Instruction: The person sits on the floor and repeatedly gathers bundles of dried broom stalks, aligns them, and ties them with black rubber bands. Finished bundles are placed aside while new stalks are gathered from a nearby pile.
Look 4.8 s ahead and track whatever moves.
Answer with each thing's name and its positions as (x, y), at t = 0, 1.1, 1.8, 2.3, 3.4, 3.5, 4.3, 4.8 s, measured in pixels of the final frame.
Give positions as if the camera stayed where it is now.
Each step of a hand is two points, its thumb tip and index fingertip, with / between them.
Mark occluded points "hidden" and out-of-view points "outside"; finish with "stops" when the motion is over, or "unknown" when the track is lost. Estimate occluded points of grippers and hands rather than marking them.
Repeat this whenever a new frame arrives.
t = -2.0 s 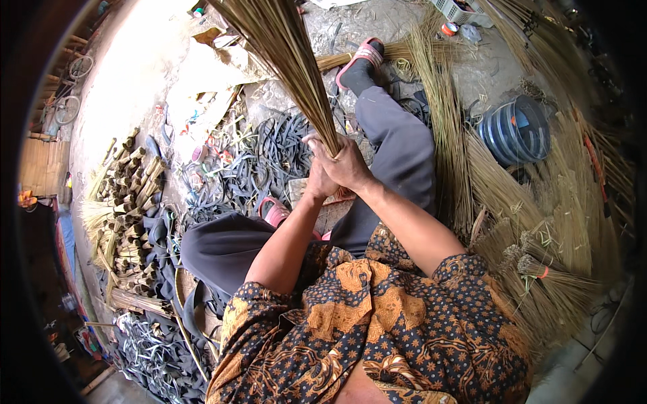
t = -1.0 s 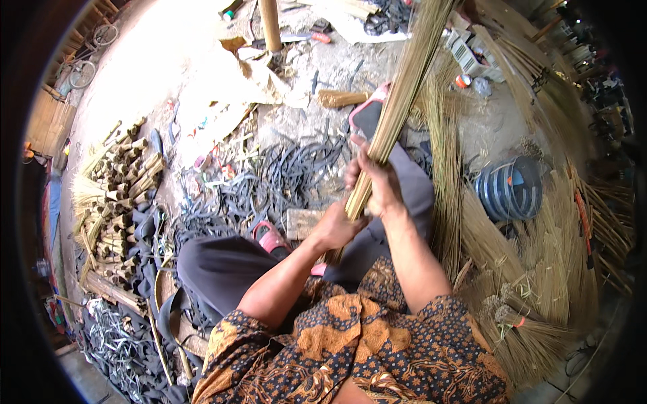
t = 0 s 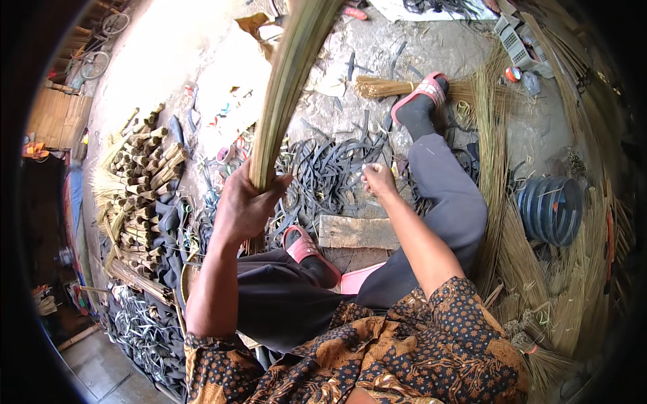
bundle of dried broom stalks: (285, 91) (320, 92) (368, 95) (375, 102) (438, 209) (432, 219) (388, 112) (374, 114)
black rubber strip: hidden (367, 198) (337, 188) (318, 177) (362, 235) (359, 245) (323, 186) (327, 194)
left hand: (289, 176)/(275, 181) (295, 169)/(278, 162) (309, 173)/(298, 170) (315, 173)/(279, 134) (360, 286)/(345, 269) (356, 301)/(347, 286) (321, 188)/(315, 185) (347, 205)/(339, 199)
right hand: (361, 166)/(360, 170) (370, 189)/(362, 183) (346, 211)/(341, 204) (335, 191)/(330, 210) (363, 214)/(363, 210) (355, 223)/(357, 216) (321, 191)/(323, 195) (342, 207)/(341, 217)

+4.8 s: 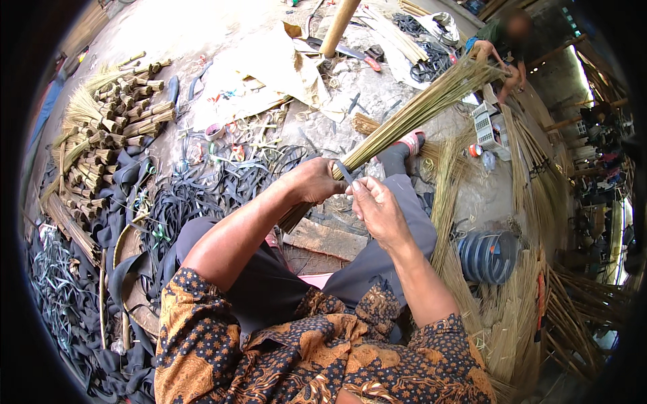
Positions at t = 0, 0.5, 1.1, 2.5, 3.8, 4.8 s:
bundle of dried broom stalks: (392, 131) (404, 130) (451, 173) (426, 132) (407, 102) (338, 71)
black rubber strip: (345, 173) (350, 178) (369, 212) (358, 172) (372, 145) (349, 166)
left hand: (348, 191)/(339, 188) (354, 176)/(339, 178) (384, 209)/(371, 237) (366, 183)/(348, 172) (372, 155)/(368, 157) (381, 94)/(367, 113)
right hand: (355, 185)/(348, 195) (365, 194)/(362, 211) (386, 206)/(378, 200) (383, 180)/(385, 181) (388, 153)/(401, 146) (321, 200)/(332, 196)

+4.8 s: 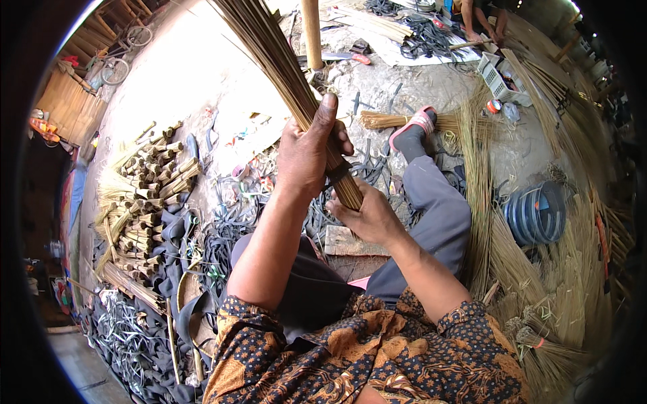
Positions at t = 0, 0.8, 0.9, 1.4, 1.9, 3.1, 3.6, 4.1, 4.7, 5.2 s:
bundle of dried broom stalks: (293, 93) (321, 108) (320, 112) (315, 162) (333, 163) (319, 133) (288, 136) (275, 162) (294, 202) (305, 195)
black rubber strip: (338, 172) (357, 193) (359, 200) hidden hidden hidden (342, 188) (340, 185) (360, 189) (358, 170)
left hand: (330, 99)/(332, 119) (362, 121)/(360, 133) (350, 117)/(355, 126) (363, 203)/(359, 214) (368, 211)/(362, 223) (363, 173)/(365, 188) (311, 163)/(345, 153) (307, 165)/(346, 161) (357, 205)/(349, 178) (358, 187)/(341, 178)
right hand: (328, 210)/(340, 202) (346, 233)/(350, 233) (356, 241)/(350, 230) (442, 213)/(441, 207) (438, 216)/(439, 213) (368, 247)/(369, 243) (365, 230)/(373, 207) (395, 215)/(397, 185) (429, 191)/(426, 159) (405, 189)/(419, 158)

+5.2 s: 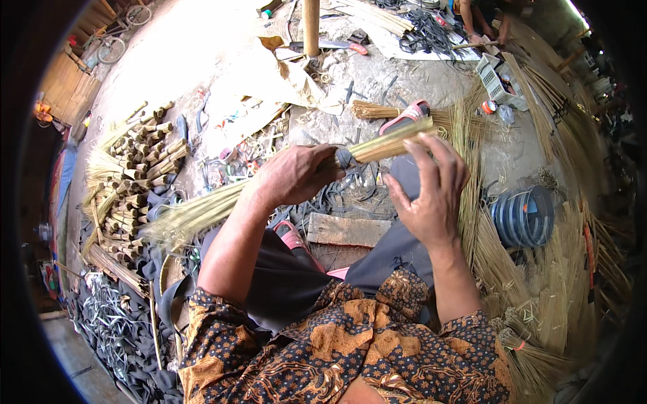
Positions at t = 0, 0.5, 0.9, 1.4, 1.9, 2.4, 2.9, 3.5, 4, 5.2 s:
bundle of dried broom stalks: (288, 180) (297, 110) (323, 79) (357, 89) (369, 94) (311, 85) (274, 94) (287, 98) (286, 97) (354, 87)
black rubber strip: (344, 158) (339, 158) (318, 129) (331, 145) (331, 148) (288, 118) (257, 129) (267, 129) (267, 134) (309, 143)
left hand: (343, 175)/(326, 165) (298, 133)/(290, 124) (330, 157)/(330, 142) (336, 170)/(324, 151) (339, 164)/(325, 157) (298, 123)/(292, 124) (267, 127)/(260, 125) (278, 133)/(267, 131) (281, 136)/(267, 137) (311, 159)/(288, 142)
right hand: (390, 179)/(406, 149) (345, 194)/(357, 182) (339, 185)/(341, 164) (338, 167)/(337, 156) (342, 149)/(344, 143) (374, 162)/(373, 166) (369, 218)/(369, 215) (365, 192)/(366, 185) (368, 225)/(369, 222) (322, 150)/(326, 152)

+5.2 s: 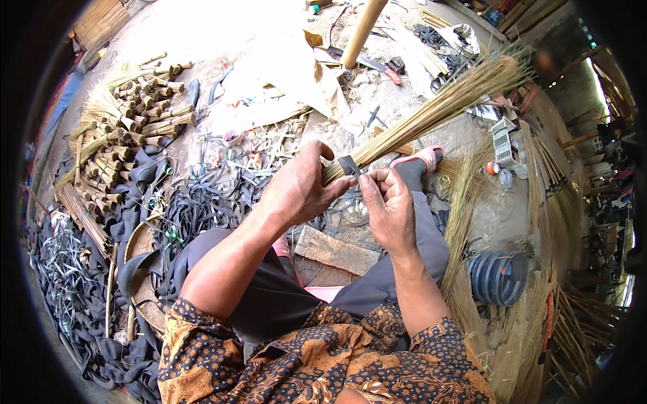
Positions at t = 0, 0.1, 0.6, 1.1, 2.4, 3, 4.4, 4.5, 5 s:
bundle of dried broom stalks: (409, 127) (411, 131) (406, 126) (411, 123) (411, 126) (435, 137) (432, 165) (436, 167) (422, 155)
black rubber strip: (349, 166) (349, 169) (350, 167) (351, 165) (351, 165) (364, 177) (365, 192) (364, 190) (358, 182)
left hand: (346, 182)/(324, 156) (345, 185)/(325, 152) (350, 183)/(332, 160) (350, 181)/(332, 156) (348, 181)/(334, 161) (363, 197)/(356, 166) (356, 202)/(350, 190) (356, 201)/(352, 188) (348, 188)/(345, 180)
right hand: (363, 179)/(362, 181) (360, 178)/(361, 183) (365, 177)/(365, 182) (366, 177)/(365, 181) (359, 171)/(363, 177) (375, 185)/(368, 172) (368, 175)/(382, 172) (358, 166)/(374, 161) (372, 180)/(360, 188)

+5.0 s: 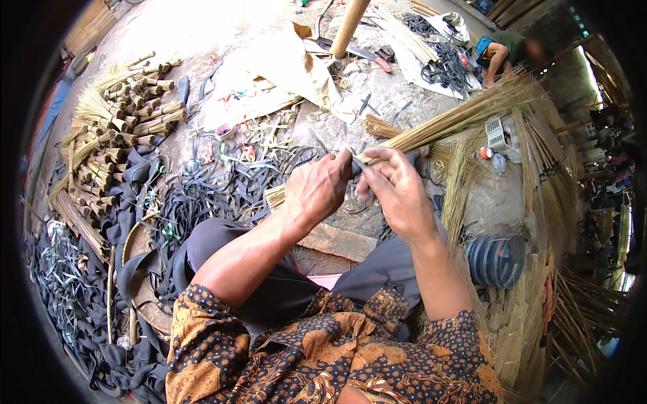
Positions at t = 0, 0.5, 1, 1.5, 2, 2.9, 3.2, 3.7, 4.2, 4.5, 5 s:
bundle of dried broom stalks: (417, 136) (407, 126) (452, 215) (426, 168) (412, 144) (422, 148) (425, 135) (443, 144) (420, 135) (467, 159) (452, 147)
black rubber strip: (355, 165) (352, 173) (376, 229) (363, 192) (355, 175) (362, 170) (360, 176) (377, 183) (365, 181) (384, 206) (374, 190)
left hand: (345, 172)/(341, 164) (343, 177)/(333, 166) (373, 256)/(370, 239) (357, 206)/(340, 198) (340, 180)/(334, 174) (347, 178)/(336, 168) (351, 193)/(343, 184) (374, 211)/(363, 192) (366, 175)/(344, 169) (390, 208)/(385, 216) (384, 201)/(374, 198)
right hand: (370, 161)/(357, 170) (373, 225)/(375, 228) (379, 207)/(383, 202) (371, 184)/(379, 184) (367, 183)/(359, 194) (367, 196)/(365, 197) (369, 216)/(367, 213) (386, 192)/(374, 185) (397, 224)/(390, 232) (397, 211)/(390, 209) (392, 197)/(390, 191)

